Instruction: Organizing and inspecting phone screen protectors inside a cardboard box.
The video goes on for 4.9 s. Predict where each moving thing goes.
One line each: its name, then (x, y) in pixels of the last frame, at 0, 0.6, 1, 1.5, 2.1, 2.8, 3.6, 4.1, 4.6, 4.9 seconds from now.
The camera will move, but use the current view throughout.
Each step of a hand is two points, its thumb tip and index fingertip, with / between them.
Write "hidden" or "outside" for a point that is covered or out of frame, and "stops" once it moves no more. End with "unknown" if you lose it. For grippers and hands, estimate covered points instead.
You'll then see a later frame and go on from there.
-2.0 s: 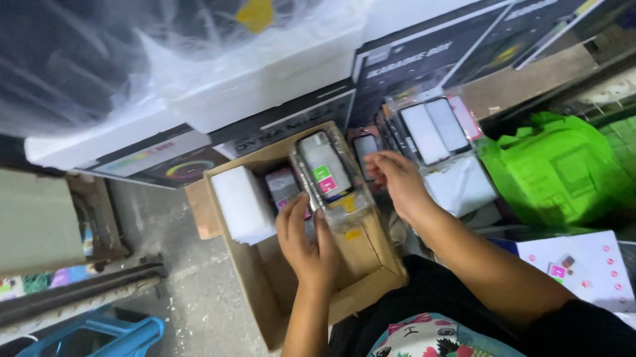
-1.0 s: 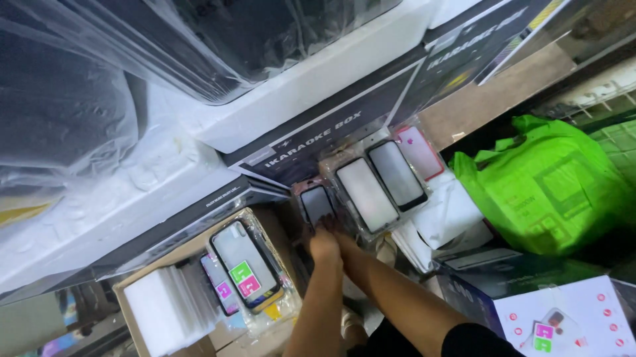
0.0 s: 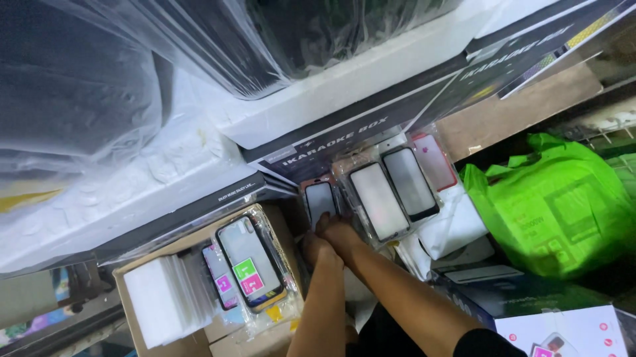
white foam-sleeved screen protector: (320, 201) (322, 199) (327, 200) (314, 228) (159, 304) stops
bundle of packaged cases with orange header and green-pink stickers: (320, 203) (320, 203) (320, 203) (320, 203) (320, 203) (320, 203) (320, 203) (320, 203) (333, 205) (336, 209)
left hand: (309, 230)/(317, 222) (314, 220)/(323, 216) (328, 231)/(322, 225) (303, 296)/(291, 273) outside outside/(120, 353) outside (341, 238)/(331, 227) (336, 227)/(323, 225) (332, 223)/(316, 224)
right hand: (325, 234)/(324, 220) (330, 224)/(328, 217) (344, 226)/(339, 216) (332, 269)/(333, 246) (177, 334)/(174, 311) (163, 335)/(169, 312) (230, 334)/(227, 318) (358, 265)/(350, 260) (355, 242)/(356, 235) (355, 240)/(353, 238)

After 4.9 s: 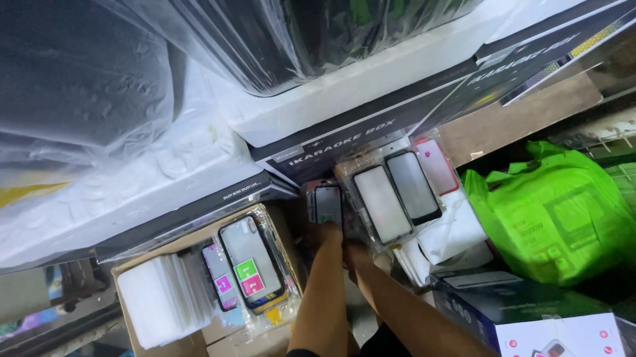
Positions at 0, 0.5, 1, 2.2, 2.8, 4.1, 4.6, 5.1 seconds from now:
bundle of packaged cases with orange header and green-pink stickers: (328, 207) (326, 210) (319, 210) (267, 275) (196, 338) (223, 285) (222, 274) (219, 282)
left hand: (325, 222)/(309, 223) (325, 226)/(321, 227) (318, 230)/(317, 227) (256, 328)/(251, 314) outside/(195, 355) (231, 312)/(225, 310) (233, 305)/(228, 303) (212, 333)/(209, 328)
right hand: (346, 238)/(344, 237) (338, 235)/(333, 244) (333, 241)/(330, 244) (282, 333)/(288, 294) outside/(206, 346) outside/(236, 329) outside/(223, 325) outside

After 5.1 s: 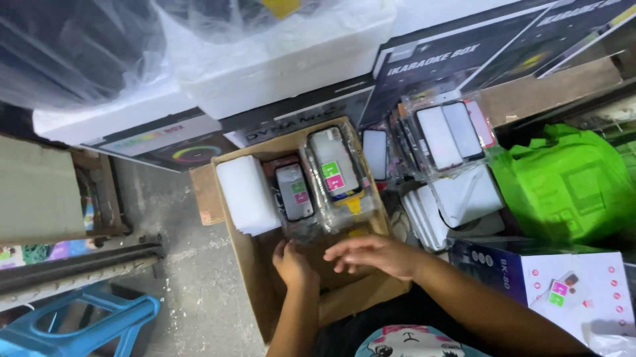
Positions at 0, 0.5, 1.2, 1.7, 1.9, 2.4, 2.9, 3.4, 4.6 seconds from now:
left hand: (292, 243)/(287, 240) (366, 219)/(363, 216) (396, 152)/(384, 151) (390, 159)/(381, 160) (385, 158)/(378, 170) (388, 155)/(380, 169) (389, 159)/(382, 171) (383, 164)/(376, 170) (374, 170)/(372, 172)
right hand: (347, 257)/(329, 255) (419, 193)/(403, 184) (410, 169)/(397, 174) (403, 177)/(391, 178) (398, 177)/(394, 173) (399, 170)/(384, 177) (400, 173)/(395, 173) (402, 165)/(395, 163) (396, 173)/(396, 169)

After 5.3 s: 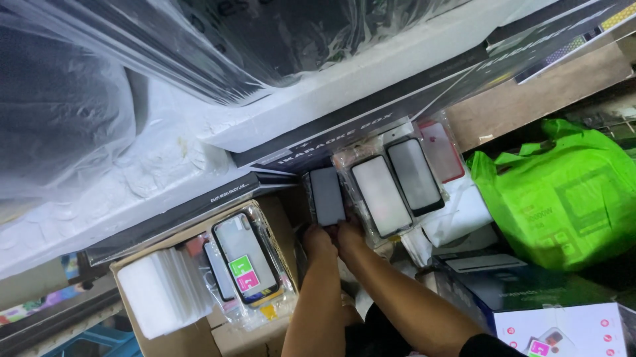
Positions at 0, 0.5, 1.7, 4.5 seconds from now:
right hand: (339, 222)/(342, 206) (338, 222)/(328, 222) (322, 222)/(320, 217) (324, 230)/(325, 225)

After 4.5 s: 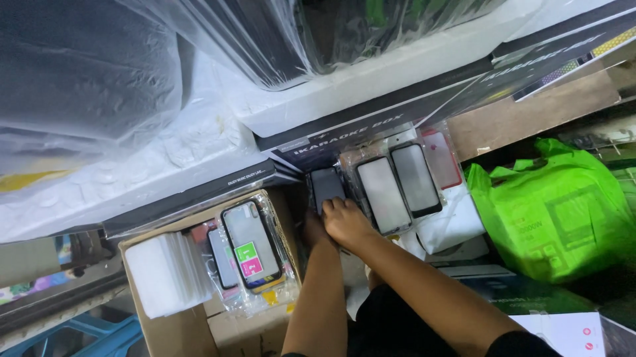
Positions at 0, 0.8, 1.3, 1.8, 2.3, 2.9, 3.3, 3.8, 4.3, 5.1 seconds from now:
white foam-sleeved screen protector: (328, 190) (328, 204) (333, 245) (240, 330) (201, 351) (219, 324) (230, 308) (224, 320) (227, 325) (227, 325)
left hand: (313, 208)/(324, 206) (323, 227)/(321, 219) (326, 291)/(309, 264) outside outside/(219, 356) (215, 333)/(229, 326) (227, 320)/(243, 318) (223, 321)/(237, 315) (211, 333)/(228, 321) (320, 221)/(323, 217)
right hand: (329, 220)/(331, 216) (345, 223)/(346, 209) (355, 276)/(356, 254) outside/(270, 336) outside (243, 331)/(244, 328) (256, 313)/(253, 313) (228, 344)/(228, 339) outside/(244, 347) (353, 246)/(349, 249)

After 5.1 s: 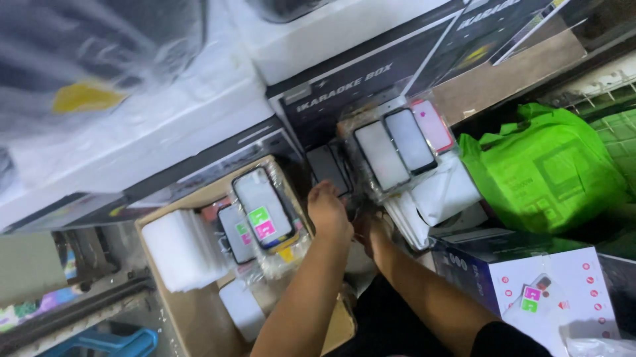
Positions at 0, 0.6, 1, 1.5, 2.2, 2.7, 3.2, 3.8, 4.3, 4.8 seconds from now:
bundle of black-rimmed phone cases in clear bags: (326, 169) (328, 167) (326, 170) (325, 171) (329, 183) (345, 182) (319, 203) (228, 291) (238, 268) (250, 256)
left hand: (327, 185)/(328, 182) (336, 184)/(316, 186) (333, 190)/(324, 199) (332, 193)/(317, 195) (328, 199)/(313, 197) (341, 206)/(332, 194) (312, 243)/(299, 229) (229, 311)/(226, 304) (237, 282)/(237, 277) (241, 277)/(241, 279)
right hand: (361, 215)/(356, 218) (348, 199)/(348, 204) (350, 192)/(339, 195) (337, 191)/(333, 195) (349, 202)/(348, 194) (371, 205)/(369, 192) (353, 240)/(354, 213) (245, 347)/(243, 317) (258, 324)/(246, 296) (268, 313)/(263, 287)

